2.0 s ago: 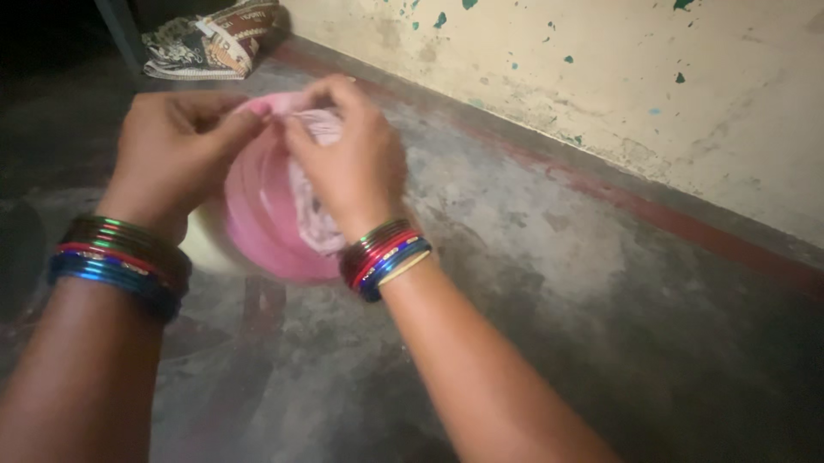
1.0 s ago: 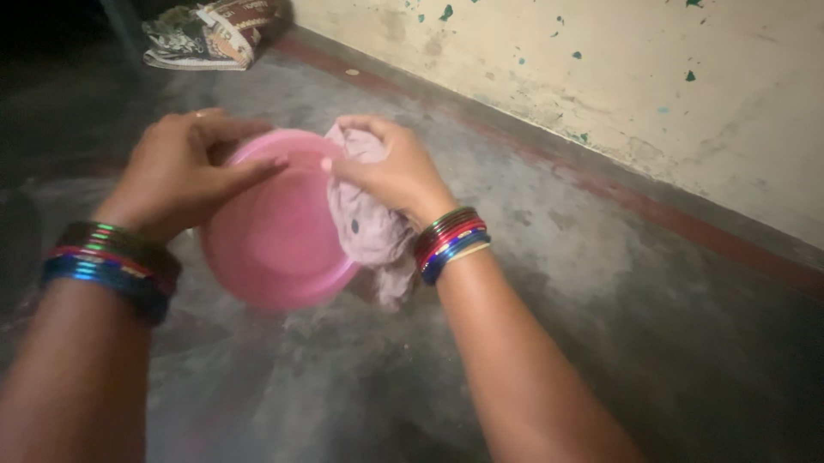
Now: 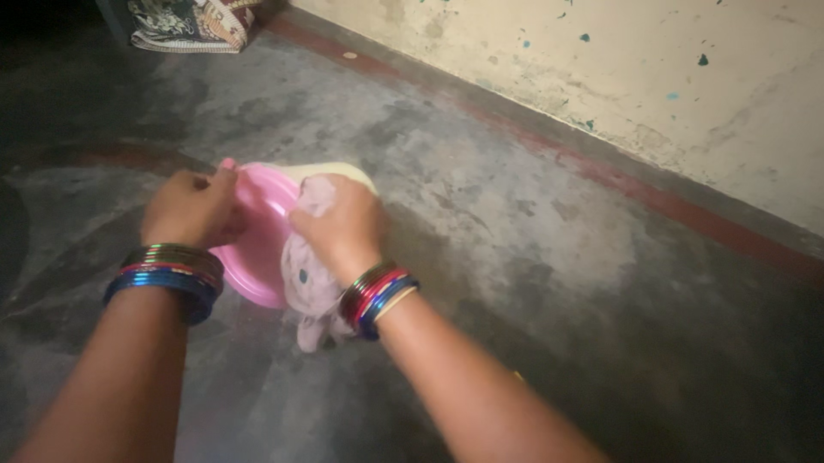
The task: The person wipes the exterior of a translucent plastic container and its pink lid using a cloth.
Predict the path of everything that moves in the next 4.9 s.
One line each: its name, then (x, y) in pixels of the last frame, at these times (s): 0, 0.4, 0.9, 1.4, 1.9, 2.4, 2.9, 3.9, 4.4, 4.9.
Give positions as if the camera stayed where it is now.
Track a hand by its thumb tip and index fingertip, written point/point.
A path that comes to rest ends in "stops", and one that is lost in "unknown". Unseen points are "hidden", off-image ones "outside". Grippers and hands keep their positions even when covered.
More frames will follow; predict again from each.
translucent plastic container with pink lid: (286, 225) (305, 146) (301, 129) (304, 156) (292, 165) (281, 176) (274, 203) (288, 221) (265, 207) (263, 212)
pale pink cloth: (312, 268) (302, 229) (268, 209) (278, 232) (313, 215) (315, 213) (336, 231) (364, 229) (318, 227) (345, 231)
left hand: (236, 164)/(226, 200) (231, 147)/(235, 177) (207, 128)/(208, 141) (238, 103)/(211, 97) (279, 109)/(239, 36) (282, 120)/(249, 61) (285, 147)/(263, 82) (299, 159)/(291, 90) (271, 134)/(248, 99) (274, 141)/(266, 79)
right hand: (291, 211)/(315, 180) (264, 224)/(267, 191) (240, 213)/(257, 177) (244, 144)/(264, 119) (315, 90)/(330, 87) (298, 115)/(303, 86) (320, 122)/(332, 110) (334, 109)/(326, 116) (293, 125)/(303, 122) (326, 104)/(324, 122)

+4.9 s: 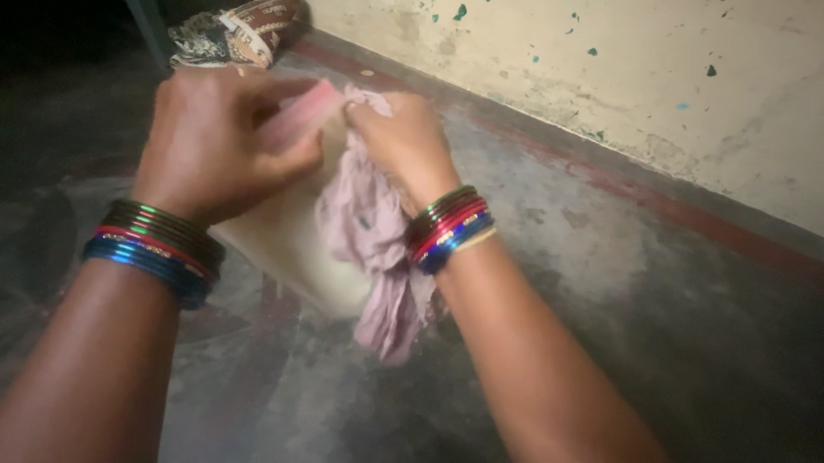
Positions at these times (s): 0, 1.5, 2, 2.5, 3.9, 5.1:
translucent plastic container with pink lid: (299, 199) (296, 149) (310, 134) (298, 146) stops
pale pink cloth: (367, 225) (371, 203) (379, 179) (409, 213) (355, 217) (323, 168)
left hand: (313, 136)/(309, 82) (274, 77)/(252, 25) (298, 87)/(247, 10) (284, 65)/(241, 37) (296, 74)/(252, 43) (305, 88)/(268, 37)
right hand: (356, 108)/(352, 124) (383, 104)/(388, 95) (400, 106)/(419, 94) (306, 111)/(313, 92) (380, 115)/(373, 96) (358, 96)/(362, 79)

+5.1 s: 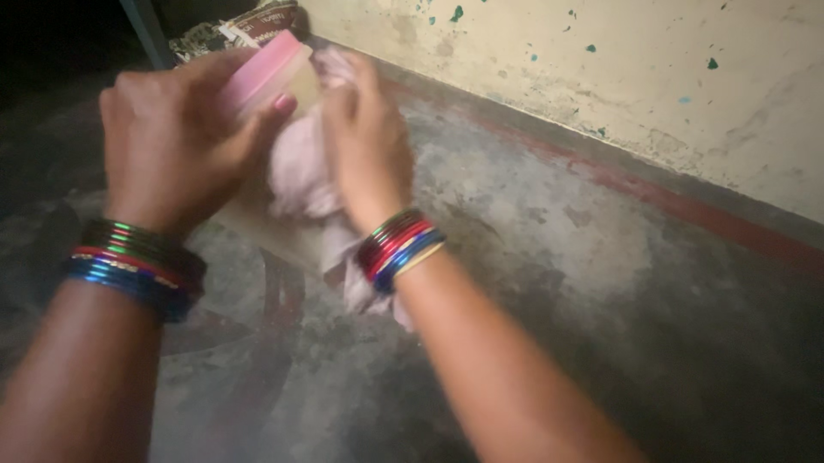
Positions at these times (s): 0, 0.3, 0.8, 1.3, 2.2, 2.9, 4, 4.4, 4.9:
translucent plastic container with pink lid: (283, 161) (293, 177) (261, 174) (277, 162) (284, 153) (309, 211) (309, 209) (305, 183) (329, 202)
pale pink cloth: (315, 180) (413, 238) (352, 234) (282, 188) (268, 187) (402, 211) (402, 208) (281, 196) (417, 208)
left hand: (291, 105)/(251, 54) (268, 99)/(239, 49) (248, 82)/(181, 59) (268, 86)/(199, 54) (277, 82)/(216, 57) (325, 120)/(266, 87) (327, 105)/(264, 64) (297, 85)/(244, 57) (354, 116)/(301, 77)
right hand: (347, 107)/(351, 89) (383, 144)/(372, 156) (352, 133)/(355, 140) (313, 112)/(342, 56) (288, 96)/(318, 31) (355, 136)/(351, 128) (363, 129)/(361, 132) (307, 113)/(341, 77) (373, 95)/(363, 86)

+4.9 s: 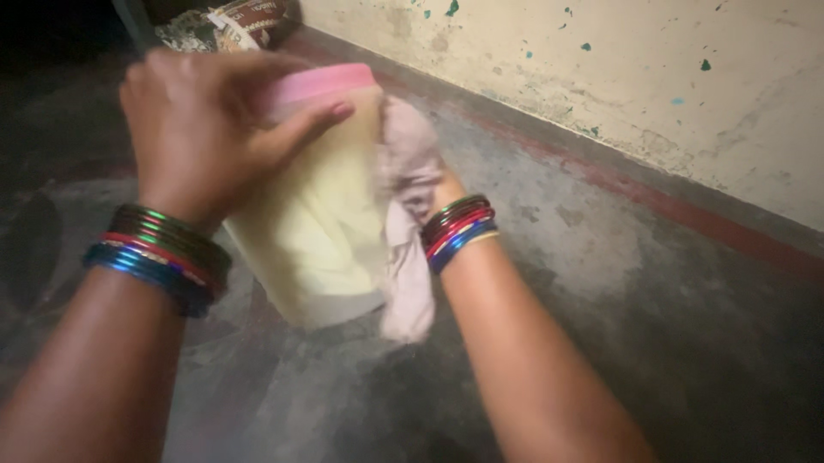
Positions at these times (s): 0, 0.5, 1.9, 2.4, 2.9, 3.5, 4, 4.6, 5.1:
translucent plastic container with pink lid: (315, 199) (291, 153) (290, 168) (288, 175) (282, 148) (279, 189) (294, 224) (270, 221) (264, 233)
pale pink cloth: (407, 206) (270, 184) (421, 219) (273, 190) (388, 145) (343, 217) (328, 243) (312, 215) (289, 258)
left hand: (342, 110)/(286, 68) (278, 71)/(223, 41) (273, 70)/(217, 34) (283, 81)/(228, 61) (252, 51)/(186, 31) (258, 111)/(201, 105) (288, 173)/(252, 167) (258, 182)/(223, 176) (253, 195)/(218, 190)
right hand: (363, 88)/(353, 79) (292, 98)/(337, 39) (384, 160)/(375, 149) (283, 123)/(321, 65) (415, 67)/(379, 80) (359, 155)/(372, 156) (333, 198)/(361, 173) (325, 199)/(342, 168) (302, 201)/(309, 196)

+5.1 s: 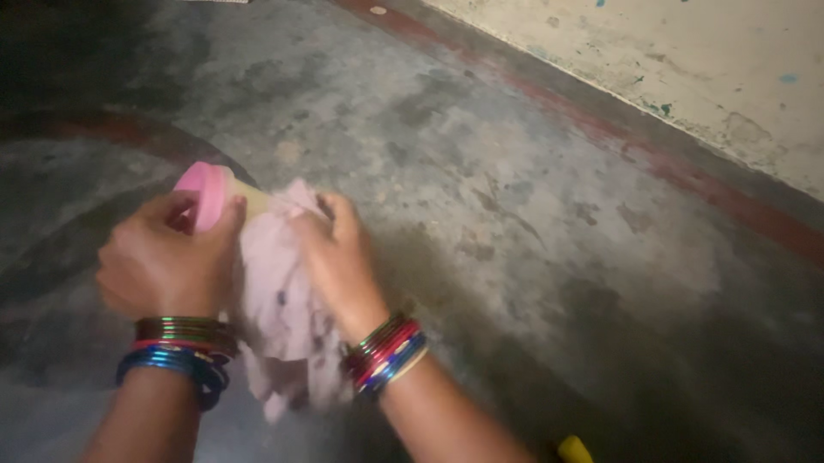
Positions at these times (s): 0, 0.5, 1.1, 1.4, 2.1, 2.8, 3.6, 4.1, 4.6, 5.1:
translucent plastic container with pink lid: (251, 255) (254, 247) (243, 247) (251, 254) (263, 252) (257, 259) (270, 258) (274, 263) (257, 267) (247, 278)
pale pink cloth: (283, 289) (267, 263) (282, 243) (304, 280) (317, 296) (333, 307) (297, 259) (353, 308) (296, 258) (257, 266)
left hand: (233, 207)/(189, 200) (255, 212)/(224, 173) (226, 195)/(215, 171) (222, 207)/(213, 176) (219, 195)/(221, 174) (210, 197)/(209, 178) (263, 203)/(259, 177) (247, 223)/(253, 191) (237, 196)/(216, 168) (240, 228)/(236, 206)
right hand: (298, 216)/(308, 204) (276, 225)/(291, 183) (292, 222)/(310, 180) (325, 245)/(320, 214) (339, 232)/(333, 206) (350, 254)/(350, 251) (318, 191)/(323, 171) (360, 235)/(356, 229) (305, 232)/(299, 200) (266, 227)/(267, 188)

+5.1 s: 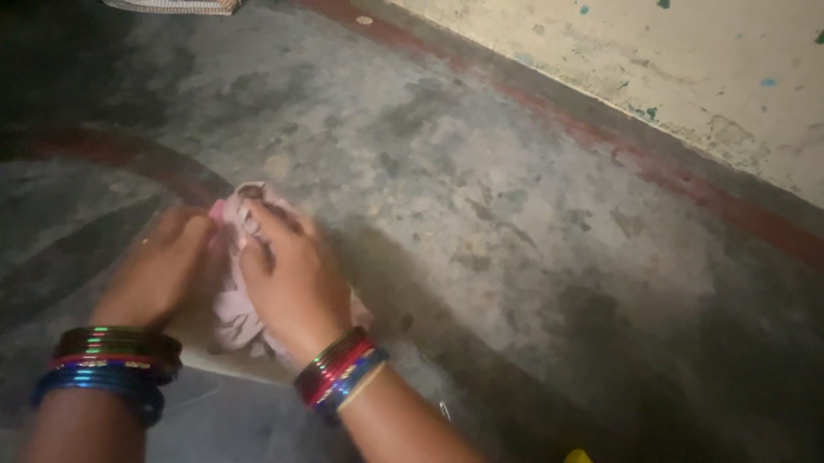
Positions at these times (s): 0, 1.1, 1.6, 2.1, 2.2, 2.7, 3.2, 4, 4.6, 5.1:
translucent plastic container with pink lid: (234, 293) (245, 265) (242, 273) (255, 286) (256, 286) (235, 296) (242, 283) (233, 303) (234, 297) (252, 293)
pale pink cloth: (242, 283) (317, 304) (246, 276) (334, 339) (330, 319) (302, 323) (273, 241) (263, 255) (273, 267) (341, 326)
left hand: (225, 242)/(222, 219) (215, 237)/(205, 202) (224, 207)/(190, 206) (236, 221)/(222, 202) (243, 222)/(225, 189) (232, 236)/(197, 197) (232, 218)/(218, 186) (239, 231)/(211, 205) (229, 210)/(218, 205) (252, 214)/(245, 203)
right hand: (251, 242)/(251, 201) (351, 253)/(346, 236) (252, 241)/(272, 198) (336, 264)/(332, 255) (331, 250)/(330, 245) (298, 253)/(296, 237) (269, 232)/(258, 192) (268, 247)/(266, 207) (277, 233)/(276, 218) (331, 267)/(336, 280)

